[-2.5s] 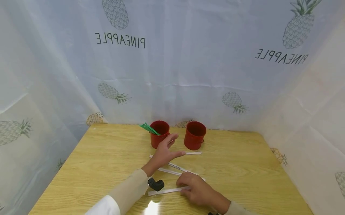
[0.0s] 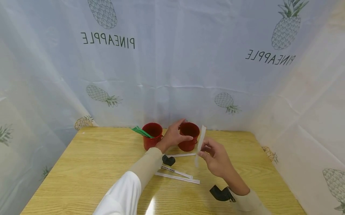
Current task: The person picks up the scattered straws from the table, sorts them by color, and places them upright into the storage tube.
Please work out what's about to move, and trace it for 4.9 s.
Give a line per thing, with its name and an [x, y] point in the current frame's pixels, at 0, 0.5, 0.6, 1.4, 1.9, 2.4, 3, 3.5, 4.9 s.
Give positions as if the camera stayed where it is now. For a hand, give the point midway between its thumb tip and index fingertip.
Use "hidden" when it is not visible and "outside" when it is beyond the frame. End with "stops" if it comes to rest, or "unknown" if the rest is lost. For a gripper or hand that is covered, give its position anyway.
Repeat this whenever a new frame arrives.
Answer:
white paper-wrapped straw: [200, 145] [201, 122] [200, 118] [182, 130] [186, 133] stops
white paper-wrapped straw: [177, 178] [177, 178] [177, 178] [177, 178] [177, 178] [176, 176] [172, 183] [178, 180] [188, 127]
right hand: [199, 153] [199, 127] [198, 122] [184, 127] [185, 149] [175, 179] [178, 188] [184, 184] [187, 130]

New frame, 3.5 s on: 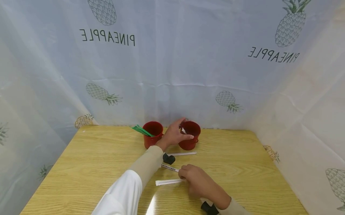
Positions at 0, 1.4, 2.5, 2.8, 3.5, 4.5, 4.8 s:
white paper-wrapped straw: [178, 180] [188, 126] [182, 129] stops
white wrapped straw with printed text: [172, 169] [172, 169] [172, 169] [173, 170] [175, 175] [199, 145] [191, 132]
right hand: [185, 184] [188, 129] [177, 170] [174, 172] [181, 182] [197, 152] [192, 139]

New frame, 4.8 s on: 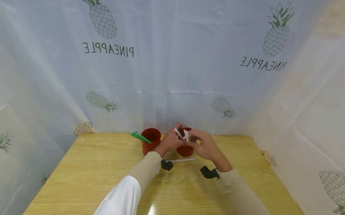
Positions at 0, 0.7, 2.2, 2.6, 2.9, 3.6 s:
white wrapped straw with printed text: [187, 137] [179, 136] stops
white paper-wrapped straw: [173, 161] [173, 161] [173, 162] [174, 169] [177, 175] [199, 137]
right hand: [188, 144] [182, 140] [173, 161] [180, 170] [185, 177] [197, 145]

